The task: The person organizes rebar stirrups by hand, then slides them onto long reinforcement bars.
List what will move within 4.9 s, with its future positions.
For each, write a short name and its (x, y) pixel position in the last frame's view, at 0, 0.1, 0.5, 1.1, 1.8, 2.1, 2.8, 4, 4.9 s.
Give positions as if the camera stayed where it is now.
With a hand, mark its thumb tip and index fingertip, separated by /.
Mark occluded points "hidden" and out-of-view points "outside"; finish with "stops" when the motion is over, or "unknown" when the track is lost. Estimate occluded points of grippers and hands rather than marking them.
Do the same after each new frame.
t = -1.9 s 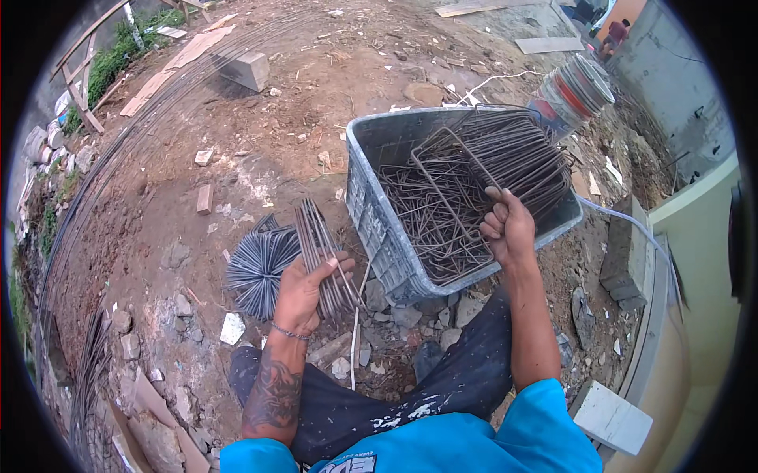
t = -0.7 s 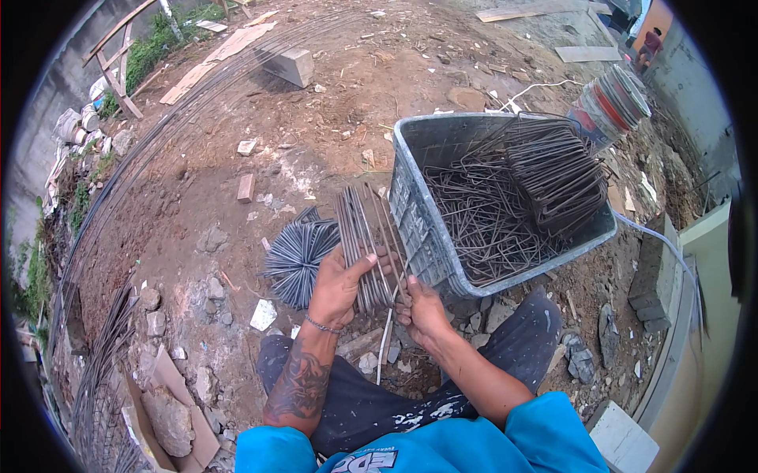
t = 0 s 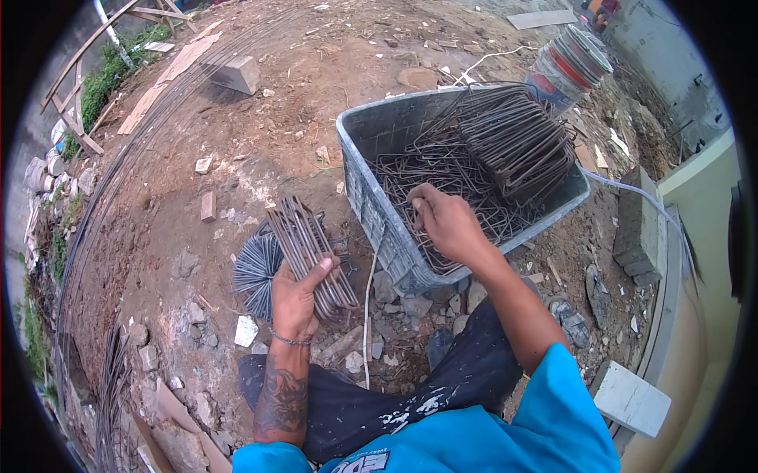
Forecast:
stack of rusty rebar stirrups: (310, 257) (317, 256) (322, 256) (321, 256) (327, 257) (320, 264) (309, 265) (319, 259) (312, 262)
rectangular rebar stirrup: hidden hidden (421, 139) (476, 186) (395, 229) (350, 250) hidden hidden hidden
left hand: (329, 261)/(323, 252) (331, 261)/(325, 253) (333, 263)/(331, 254) (339, 258)/(339, 250) (342, 261)/(341, 249) (338, 268)/(336, 256) (321, 268)/(317, 254) (331, 263)/(331, 251) (328, 265)/(327, 252)
right hand: (418, 204)/(416, 203) (417, 197)/(415, 187) (430, 150)/(426, 153) (473, 174)/(473, 161) (382, 232)/(371, 230) (361, 240)/(357, 234) (410, 222)/(407, 212) (434, 216)/(439, 213) (473, 158)/(468, 167)

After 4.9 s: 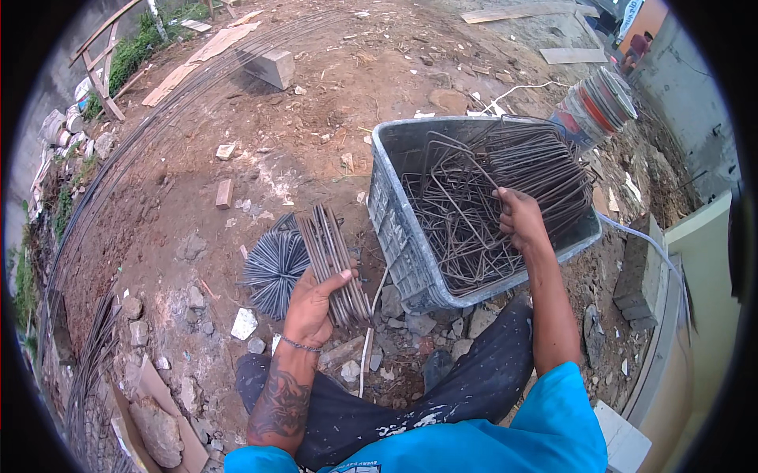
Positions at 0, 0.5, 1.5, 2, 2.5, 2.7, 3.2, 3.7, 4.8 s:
stack of rusty rebar stirrups: (334, 265) (347, 265) (343, 267) (337, 266) (343, 265) (363, 266) (360, 272) (354, 274) (343, 272)
rectangular rebar stirrup: (467, 192) (467, 217) (475, 230) (471, 228) (410, 261) (403, 262) (379, 257) hidden hidden
left hand: (351, 271)/(350, 257) (360, 273)/(360, 256) (355, 271)/(356, 256) (353, 276)/(350, 255) (356, 281)/(353, 257) (373, 294)/(371, 262) (387, 285)/(373, 259) (359, 275)/(362, 266) (350, 278)/(354, 269)
right hand: (503, 187)/(496, 194) (501, 219)/(490, 223) (498, 249)/(497, 204) (534, 266)/(508, 143) (451, 186)/(437, 174) (415, 192)/(405, 185) (378, 181)/(370, 184) (451, 222)/(459, 213) (413, 206)/(419, 197)

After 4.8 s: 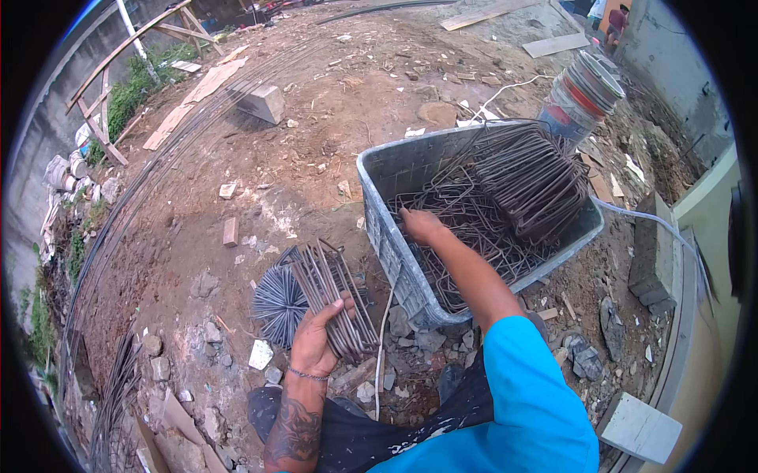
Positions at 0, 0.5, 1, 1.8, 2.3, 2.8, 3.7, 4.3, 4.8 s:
stack of rusty rebar stirrups: (333, 299) (331, 285) (324, 301) (339, 300) (328, 297) (323, 297) (333, 306) (361, 314) (365, 311)
rectangular rebar stirrup: hidden (429, 192) (411, 237) (406, 251) (400, 230) (348, 269) hidden hidden hidden
left hand: (339, 305)/(344, 296) (338, 290)/(345, 282) (343, 304)/(342, 295) (352, 301)/(350, 291) (344, 299)/(341, 288) (333, 298)/(334, 285) (344, 304)/(348, 290) (366, 317)/(376, 312) (372, 326)/(380, 318)
right hand: (402, 225)/(407, 215) (453, 156)/(440, 166) (412, 222)/(393, 216) (424, 231)/(417, 207) (445, 203)/(452, 191) (381, 262)/(377, 276) (356, 291)/(356, 292) (359, 282)/(352, 298) (361, 278)/(365, 296)

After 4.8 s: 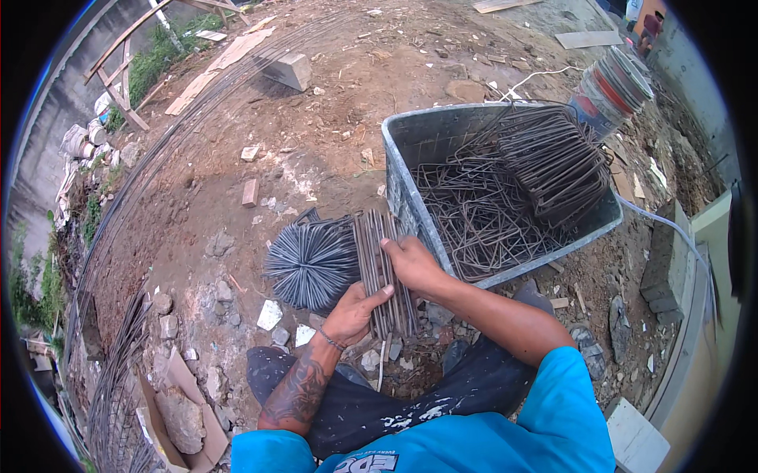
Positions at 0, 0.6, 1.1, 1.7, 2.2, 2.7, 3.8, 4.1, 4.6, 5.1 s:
stack of rusty rebar stirrups: (385, 273) (375, 281) (374, 264) (365, 258) (354, 263) (349, 255) (363, 265) (364, 263) (357, 265) (358, 273)
rectangular rebar stirrup: hidden hidden hidden hidden hidden (478, 185) (395, 255) (422, 256) hidden hidden
left hand: (391, 288)/(399, 282) (393, 288)/(397, 280) (387, 264)/(392, 261) (380, 258)/(381, 254) (369, 264)/(369, 261) (364, 253)/(366, 248) (385, 266)/(391, 260) (381, 261)/(389, 257) (379, 266)/(381, 261) (381, 275)/(385, 267)
right hand: (384, 239)/(387, 259) (382, 247)/(410, 259) (475, 215)/(476, 217) (492, 230)/(496, 231) (457, 188)/(453, 183) (493, 152)/(483, 159) (402, 243)/(393, 250) (404, 242)/(397, 250) (434, 213)/(433, 209) (485, 212)/(489, 211)

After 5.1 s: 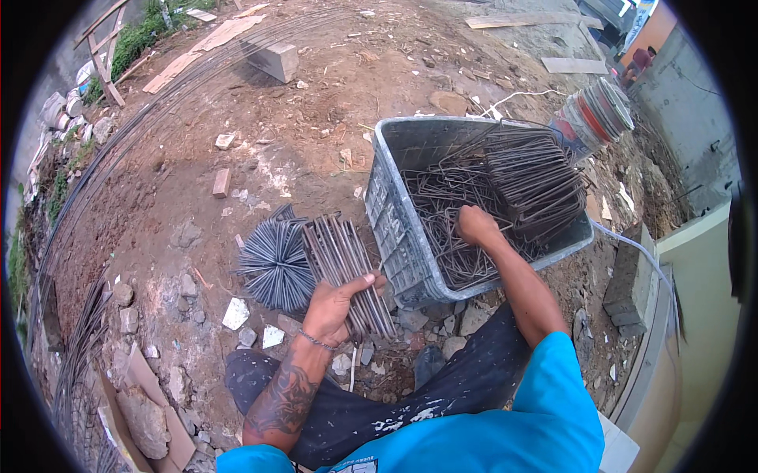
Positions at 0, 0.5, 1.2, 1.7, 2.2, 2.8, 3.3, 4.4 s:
stack of rusty rebar stirrups: (347, 276) (352, 267) (350, 274) (359, 264) (346, 262) (334, 259) (336, 261) (355, 269)
rectangular rebar stirrup: hidden hidden (456, 214) (467, 162) (422, 236) (370, 248) hidden hidden
left hand: (373, 279)/(375, 271) (373, 273)/(375, 268) (372, 280)/(374, 277) (380, 269)/(380, 258) (366, 263)/(370, 254) (359, 262)/(358, 251) (357, 265)/(354, 256) (370, 264)/(369, 260)
right hand: (467, 223)/(470, 222) (468, 202)/(469, 200) (474, 163)/(462, 176) (545, 162)/(513, 170) (443, 254)/(432, 271) (386, 298)/(386, 300) (428, 216)/(432, 218) (446, 257)/(449, 248)

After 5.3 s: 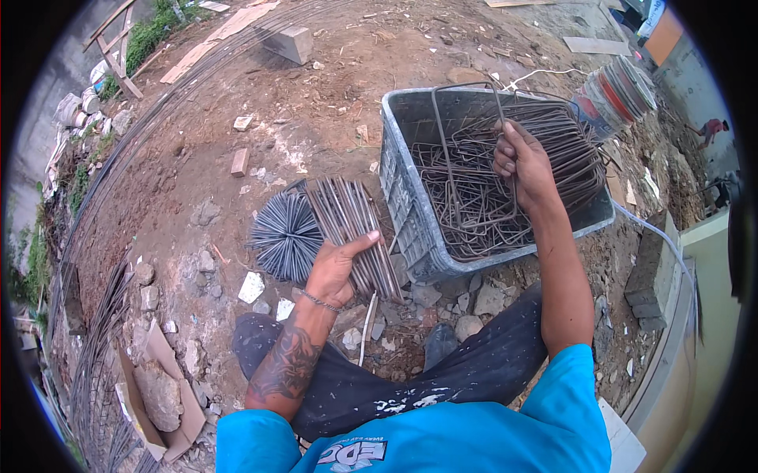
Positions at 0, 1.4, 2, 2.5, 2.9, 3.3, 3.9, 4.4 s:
stack of rusty rebar stirrups: (353, 238) (347, 241) (351, 242) (352, 239) (344, 238) (335, 238) (335, 236) (345, 234)
rectangular rebar stirrup: hidden hidden (489, 193) (485, 149) (419, 191) (378, 226) hidden hidden
left hand: (375, 234)/(373, 227) (356, 237)/(360, 235) (364, 235)/(369, 235) (368, 231)/(372, 230) (356, 228)/(362, 227) (350, 227)/(357, 227) (357, 231)/(359, 227) (358, 238)/(365, 230)
right hand: (507, 126)/(495, 128) (448, 232)/(450, 222) (501, 142)/(505, 144) (543, 119)/(534, 118) (463, 198)/(450, 191) (421, 249)/(411, 240) (377, 262)/(371, 265) (378, 260)/(376, 261)

